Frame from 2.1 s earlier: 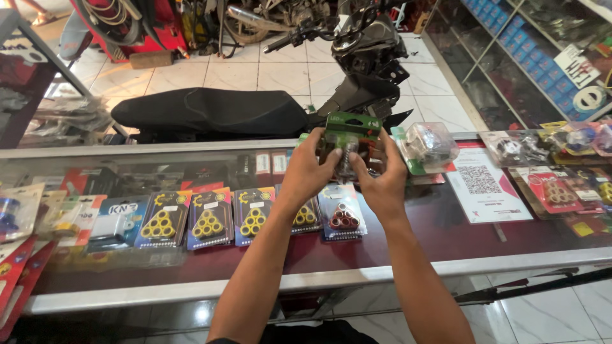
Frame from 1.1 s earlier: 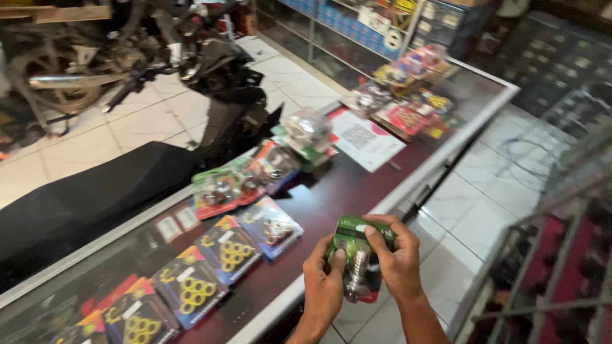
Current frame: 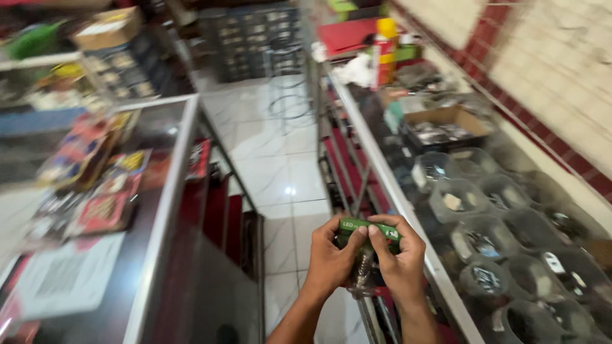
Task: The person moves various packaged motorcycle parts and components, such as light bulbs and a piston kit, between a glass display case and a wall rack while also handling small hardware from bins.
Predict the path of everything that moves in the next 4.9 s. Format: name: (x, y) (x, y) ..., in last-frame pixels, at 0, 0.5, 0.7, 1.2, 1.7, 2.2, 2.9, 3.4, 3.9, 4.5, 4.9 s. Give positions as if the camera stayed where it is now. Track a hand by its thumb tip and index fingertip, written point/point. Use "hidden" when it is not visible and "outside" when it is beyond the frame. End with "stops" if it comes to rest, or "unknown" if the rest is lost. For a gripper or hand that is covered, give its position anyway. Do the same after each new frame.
green LED bulb blister pack: (365, 254) (389, 201) (389, 177) (426, 128) (538, 78) (582, 62) outside outside outside outside outside
left hand: (364, 228)/(362, 231) (412, 206)/(410, 209) (418, 193)/(418, 197) (459, 163)/(462, 169) (572, 119)/(576, 125) (603, 98)/(605, 106) outside outside outside outside outside
right hand: (371, 225)/(372, 218) (424, 214)/(424, 218) (433, 206)/(433, 209) (475, 192)/(474, 192) (590, 144)/(597, 139) outside (603, 143)/outside (600, 141)/outside outside stops

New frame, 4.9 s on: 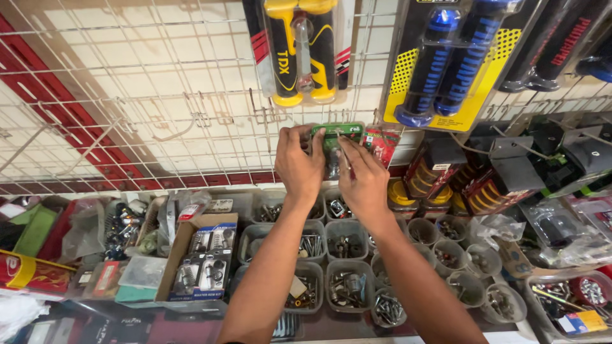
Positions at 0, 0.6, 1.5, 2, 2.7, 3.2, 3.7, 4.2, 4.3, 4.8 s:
green LED bulb blister pack: (335, 149) (335, 153) (343, 121) (343, 121) hidden hidden hidden hidden hidden hidden
left hand: (321, 131)/(309, 129) (322, 137)/(309, 133) (317, 200)/(308, 167) (312, 216)/(298, 193) outside outside unknown
right hand: (342, 156)/(342, 138) (334, 171)/(340, 145) (328, 199)/(329, 162) (329, 221)/(328, 186) outside outside unknown

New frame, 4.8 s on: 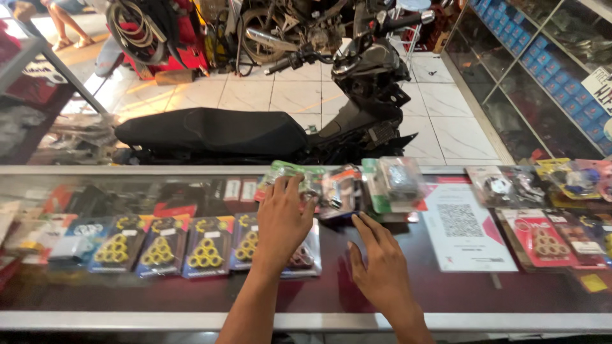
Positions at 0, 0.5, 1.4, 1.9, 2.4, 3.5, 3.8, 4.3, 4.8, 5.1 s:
green LED bulb blister pack: (274, 179) (285, 173) (282, 171) (316, 207) (374, 294) outside hidden hidden hidden hidden
left hand: (314, 200)/(300, 177) (305, 191)/(274, 151) (294, 199)/(248, 165) (317, 250)/(281, 198) (356, 336)/(346, 265) outside outside unknown
right hand: (351, 242)/(356, 214) (318, 194)/(312, 170) (312, 197)/(308, 174) (327, 194)/(325, 182) (408, 285)/(408, 266) outside unknown

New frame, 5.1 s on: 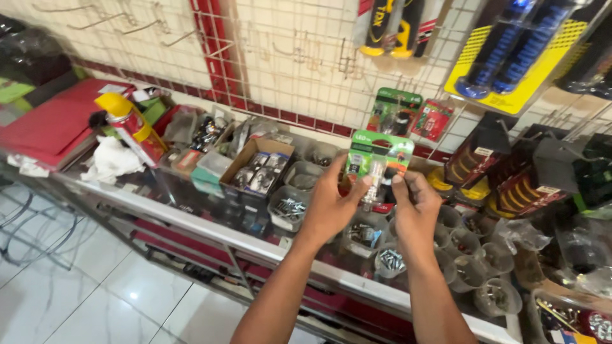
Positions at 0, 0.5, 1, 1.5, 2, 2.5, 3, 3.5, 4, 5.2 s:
green LED bulb blister pack: (377, 170) (374, 151) (368, 138) (377, 135) (382, 134) (379, 130) (368, 116) (368, 116) (368, 116) hidden
left hand: (369, 179)/(360, 157) (370, 138)/(369, 124) (356, 124)/(356, 111) (357, 120)/(353, 108) (356, 123)/(352, 110) (345, 127)/(342, 115) (321, 156)/(321, 135) (300, 189)/(293, 164) (242, 297)/(224, 273) unknown
right hand: (397, 178)/(392, 175) (406, 144)/(401, 145) (388, 131)/(390, 135) (387, 127)/(392, 130) (386, 125)/(394, 124) (380, 135)/(390, 132) (339, 161)/(347, 144) (310, 195)/(308, 172) (250, 287)/(238, 258) unknown

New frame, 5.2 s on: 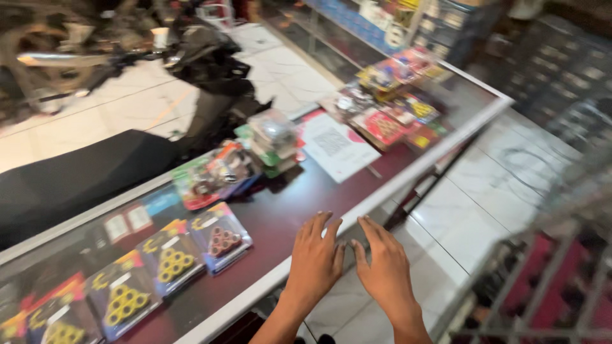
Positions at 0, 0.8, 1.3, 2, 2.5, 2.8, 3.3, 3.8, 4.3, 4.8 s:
green LED bulb blister pack: (198, 183) (198, 183) (175, 177) (159, 177) (137, 177) (163, 189) (214, 216) (263, 239) (404, 284) outside
left hand: (340, 247)/(337, 221) (193, 189)/(178, 184) (191, 175)/(155, 176) (168, 187)/(156, 186) (154, 201)/(108, 188) (174, 217)/(139, 192) (200, 249)/(203, 236) (243, 263)/(247, 250) (377, 289)/(384, 287) outside
right hand: (354, 245)/(361, 220) (246, 223)/(240, 199) (197, 200)/(185, 177) (204, 194)/(194, 174) (200, 196)/(191, 170) (194, 191)/(189, 169) (223, 212)/(217, 201) (274, 237)/(270, 225) (422, 287)/(408, 270) outside

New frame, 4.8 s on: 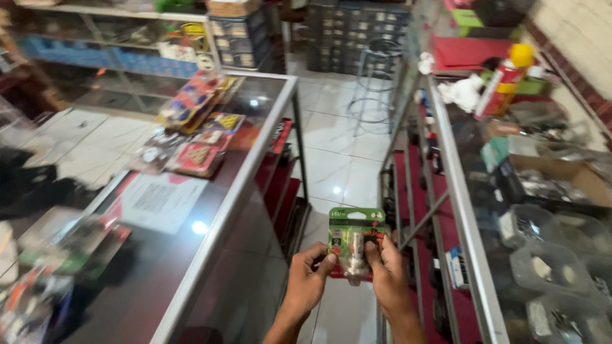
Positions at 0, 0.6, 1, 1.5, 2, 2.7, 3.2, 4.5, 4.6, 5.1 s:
green LED bulb blister pack: (357, 244) (414, 216) (465, 232) outside outside outside outside outside outside outside
left hand: (336, 256)/(341, 261) (387, 220)/(393, 222) (436, 225)/(441, 229) outside outside outside outside outside outside outside
right hand: (370, 242)/(358, 235) (427, 222)/(425, 210) (479, 242)/(481, 233) outside outside outside outside outside outside outside

